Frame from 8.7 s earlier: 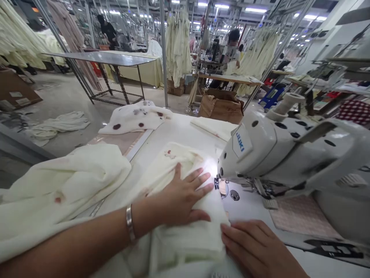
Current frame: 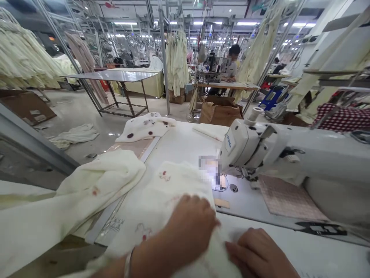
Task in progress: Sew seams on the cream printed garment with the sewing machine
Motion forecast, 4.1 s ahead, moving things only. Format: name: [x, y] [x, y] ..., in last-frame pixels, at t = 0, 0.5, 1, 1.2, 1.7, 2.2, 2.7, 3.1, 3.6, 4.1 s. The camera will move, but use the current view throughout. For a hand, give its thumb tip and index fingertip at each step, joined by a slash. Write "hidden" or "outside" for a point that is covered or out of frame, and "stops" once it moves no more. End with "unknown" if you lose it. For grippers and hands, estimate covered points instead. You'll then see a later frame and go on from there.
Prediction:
cream printed garment: [173, 212] [185, 230] outside hidden [180, 220] [175, 221] [176, 220] [174, 220] [174, 222] [163, 209]
left hand: [215, 222]/[210, 220] [209, 174]/[210, 178] unknown

